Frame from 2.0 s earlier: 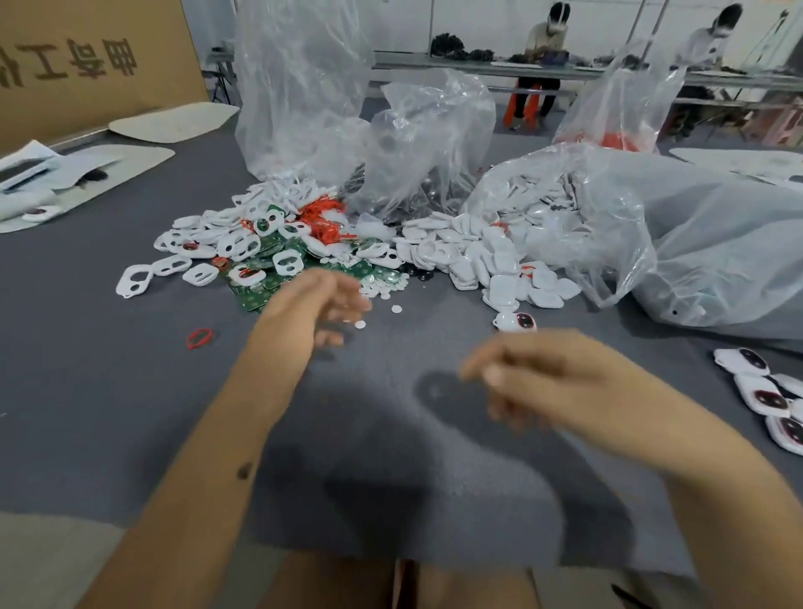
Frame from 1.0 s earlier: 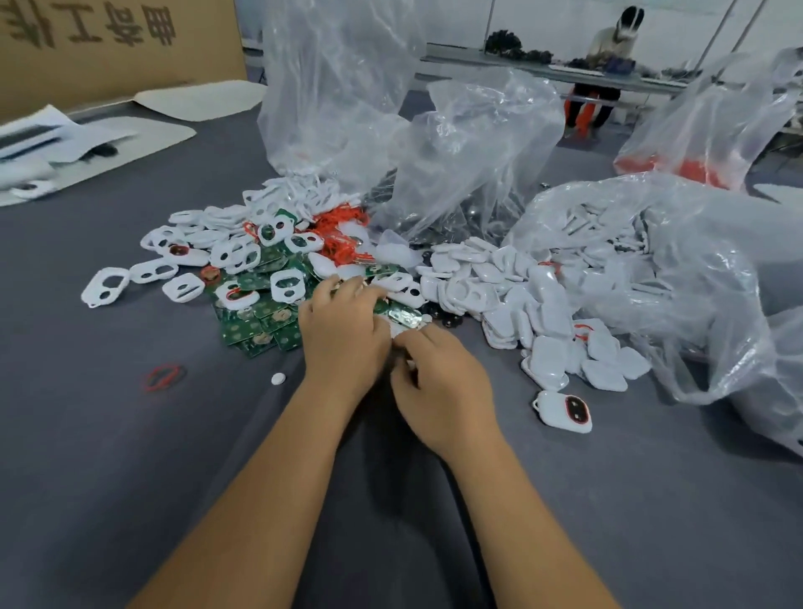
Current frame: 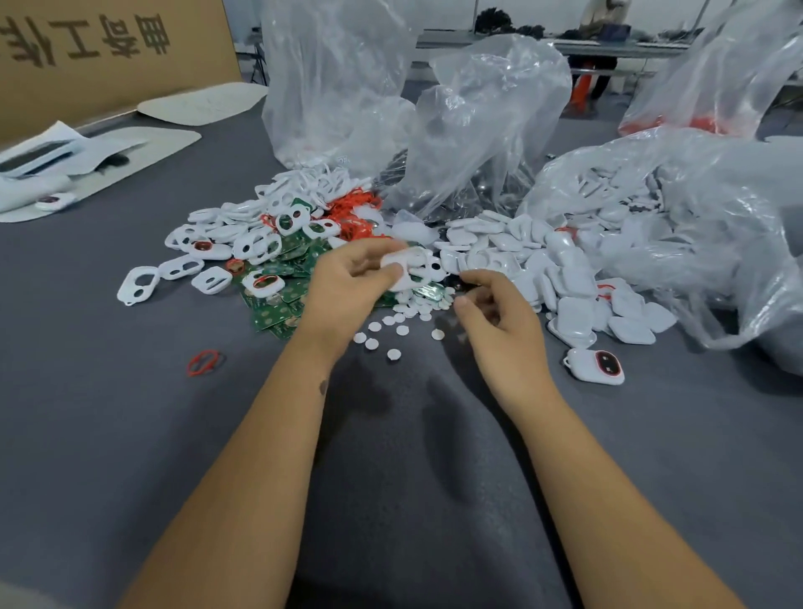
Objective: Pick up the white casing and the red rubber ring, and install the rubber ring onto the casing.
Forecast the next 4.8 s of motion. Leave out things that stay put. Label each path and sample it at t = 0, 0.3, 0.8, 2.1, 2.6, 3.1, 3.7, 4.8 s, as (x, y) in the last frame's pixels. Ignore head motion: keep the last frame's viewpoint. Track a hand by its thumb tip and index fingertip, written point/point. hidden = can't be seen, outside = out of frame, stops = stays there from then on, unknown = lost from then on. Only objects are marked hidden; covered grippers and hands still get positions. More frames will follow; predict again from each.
white plastic casing with cutouts: (403, 267) (463, 299) (325, 238) (370, 253) (445, 278) (452, 270) (459, 274) (436, 274)
red rubber ring: hidden hidden hidden (440, 216) (505, 277) (502, 273) (501, 275) (468, 278)
left hand: (401, 268)/(407, 244) (454, 294)/(460, 269) (315, 238)/(333, 238) (358, 244)/(378, 250) (440, 270)/(459, 269) (486, 273)/(487, 264) (492, 293)/(485, 262) (458, 285)/(458, 274)
right hand: (458, 301)/(453, 277) (472, 302)/(471, 296) (423, 262)/(409, 247) (435, 228)/(444, 204) (497, 275)/(491, 264) (494, 268)/(493, 257) (507, 280)/(507, 259) (458, 303)/(470, 266)

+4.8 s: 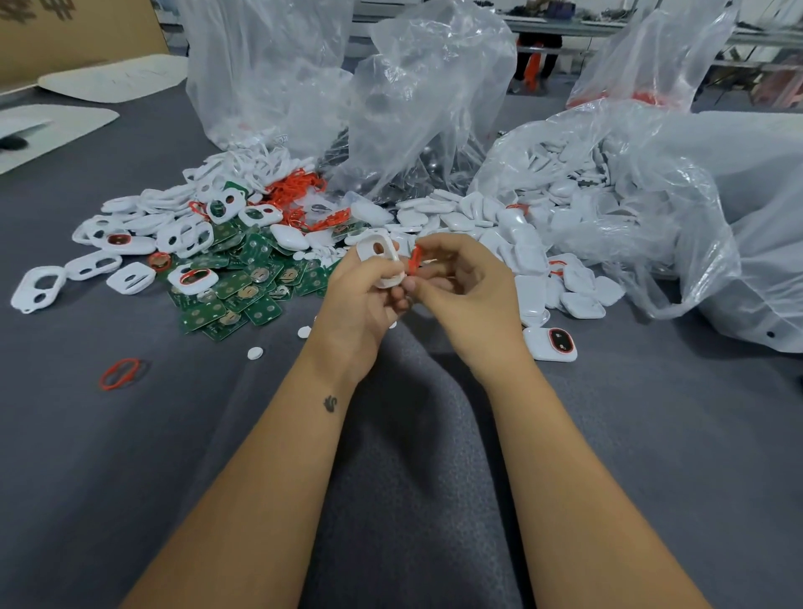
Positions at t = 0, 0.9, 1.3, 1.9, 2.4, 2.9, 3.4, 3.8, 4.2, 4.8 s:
white plastic casing with cutouts: (380, 257) (385, 259) (409, 267) (405, 258) (414, 249) (415, 250) (418, 251) (418, 256) (411, 253) (424, 256)
red rubber ring: (414, 260) (424, 260) (430, 256) (427, 259) (422, 259) (423, 260) (427, 261) (430, 264) (422, 256) (431, 266)
left hand: (404, 268)/(404, 256) (363, 248)/(404, 241) (406, 250)/(422, 246) (388, 253)/(404, 254) (406, 257)/(408, 255) (406, 262)/(411, 256) (411, 265)/(426, 263) (417, 269)/(426, 266) (412, 265)/(421, 255) (421, 267)/(427, 250)
right hand: (406, 287)/(414, 247) (428, 275)/(416, 245) (420, 272)/(431, 245) (416, 275)/(430, 235) (411, 273)/(429, 246) (413, 273)/(427, 246) (417, 268)/(432, 249) (425, 279)/(428, 260) (430, 264)/(431, 251) (446, 262)/(439, 262)

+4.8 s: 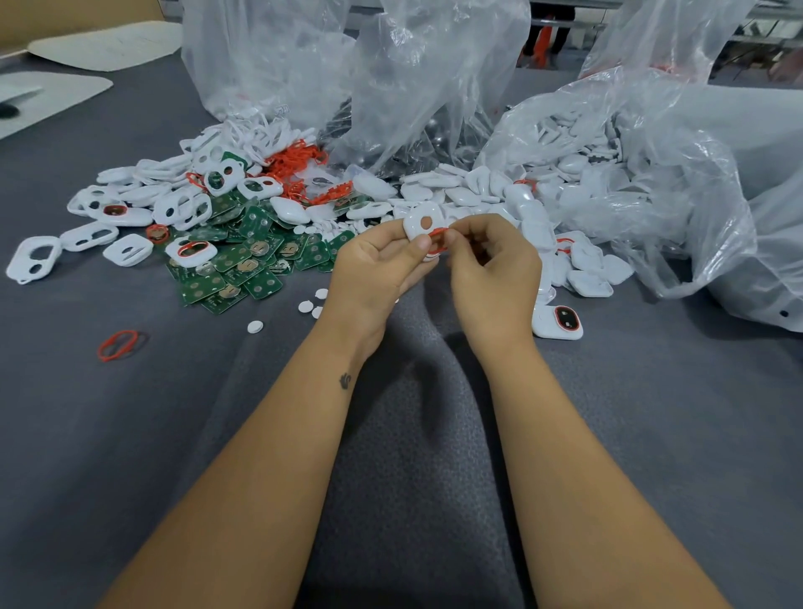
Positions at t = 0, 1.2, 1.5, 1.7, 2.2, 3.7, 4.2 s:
white plastic casing with cutouts: (429, 230) (421, 226) (424, 227) (426, 228) (425, 230) (408, 235) (390, 229)
red rubber ring: (437, 240) (431, 236) (434, 237) (438, 235) (434, 240) (396, 241) (376, 252)
left hand: (426, 242)/(432, 224) (415, 239)/(424, 234) (417, 238)/(428, 236) (421, 240)/(430, 235) (420, 238)/(431, 234) (405, 235)/(413, 233) (392, 253)/(405, 245)
right hand: (452, 236)/(445, 236) (418, 248)/(432, 221) (424, 249)/(437, 226) (427, 246)/(442, 226) (424, 246)/(435, 230) (456, 234)/(436, 227) (385, 262)/(378, 232)

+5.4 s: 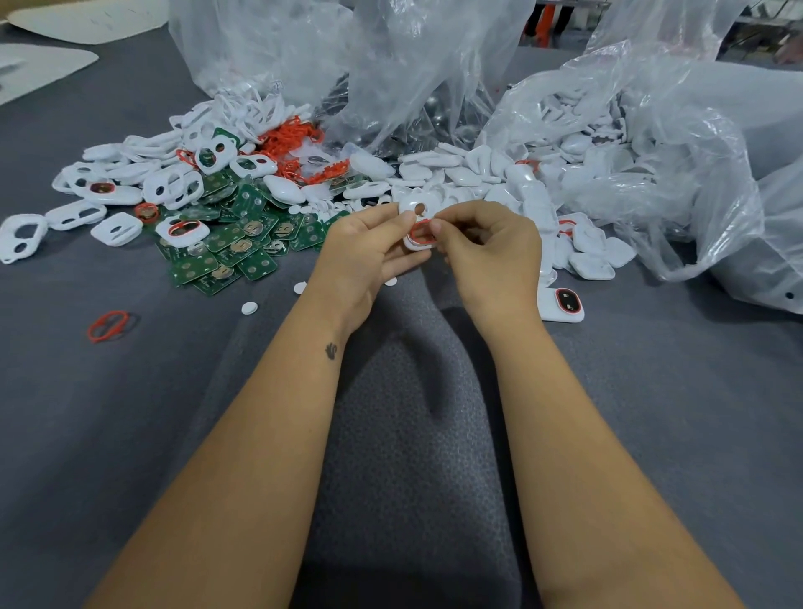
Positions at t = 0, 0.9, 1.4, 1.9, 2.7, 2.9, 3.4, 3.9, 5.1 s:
left hand: (410, 217)/(423, 216) (429, 244)/(433, 221) (430, 244)/(434, 223) (428, 239)/(427, 216) (435, 244)/(437, 219) (430, 243)/(431, 220) (417, 226)/(430, 219) (431, 238)/(434, 222) (427, 229)/(424, 215)
right hand: (434, 226)/(429, 220) (443, 238)/(437, 235) (446, 239)/(438, 235) (442, 224)/(437, 220) (452, 232)/(443, 233) (447, 230)/(437, 227) (448, 234)/(441, 235) (448, 232)/(446, 236) (440, 226)/(441, 231)

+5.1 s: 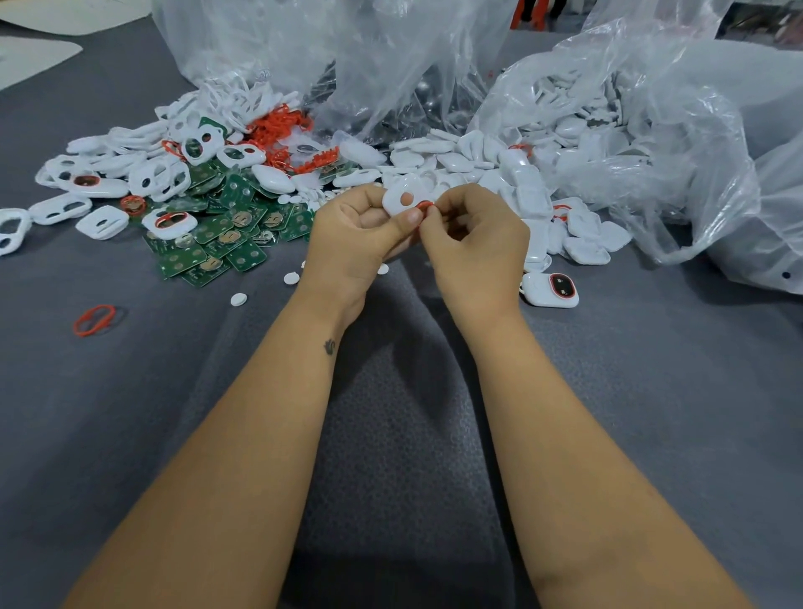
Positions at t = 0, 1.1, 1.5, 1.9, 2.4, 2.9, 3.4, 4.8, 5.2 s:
white plastic casing with cutouts: (410, 202) (401, 211) (403, 206) (409, 193) (424, 189) (427, 188) (429, 191) (408, 191) (411, 186)
left hand: (419, 216)/(415, 201) (412, 223)/(401, 216) (402, 195)/(418, 201) (381, 185)/(408, 191) (407, 210)/(412, 180) (418, 213)/(421, 185) (413, 216)/(422, 187) (383, 188)/(406, 178) (386, 182)/(410, 178)
right hand: (432, 212)/(432, 218) (415, 225)/(427, 229) (426, 198)/(418, 203) (426, 205)/(415, 204) (423, 208)/(425, 189) (420, 205)/(420, 197) (428, 205)/(418, 196) (432, 215)/(431, 196) (434, 210)/(432, 196)

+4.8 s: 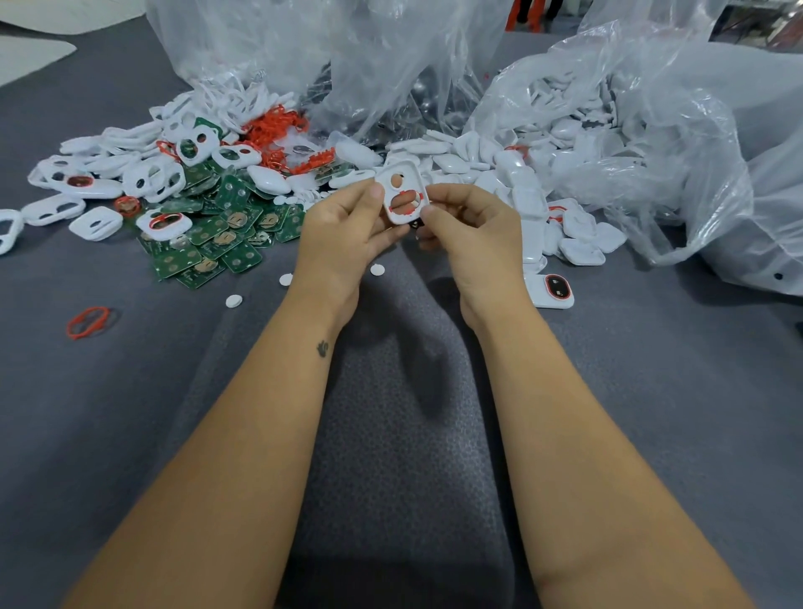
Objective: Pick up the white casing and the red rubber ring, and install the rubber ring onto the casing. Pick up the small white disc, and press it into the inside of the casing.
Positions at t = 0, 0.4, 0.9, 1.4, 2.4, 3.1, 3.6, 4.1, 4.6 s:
white plastic casing with cutouts: (401, 192) (405, 188) (404, 189) (387, 195) (368, 209) (401, 214) (405, 225) (403, 225) (406, 219)
red rubber ring: (404, 202) (406, 199) (405, 202) (386, 208) (375, 218) (406, 226) stops
small white disc: hidden hidden hidden hidden hidden (433, 190) (418, 200) (419, 206) (425, 199)
left hand: (377, 189)/(400, 179) (380, 184)/(404, 180) (379, 186)/(404, 181) (363, 173)/(397, 200) (357, 205)/(356, 185) (396, 211)/(400, 198) (403, 214)/(413, 205) (402, 208)/(413, 204) (409, 228)/(406, 200)
right hand: (426, 216)/(425, 197) (428, 211)/(426, 197) (423, 216)/(425, 201) (409, 220)/(408, 208) (429, 213)/(427, 207) (434, 201)/(434, 196) (422, 210)/(421, 200) (420, 215)/(411, 200) (433, 206)/(429, 198)

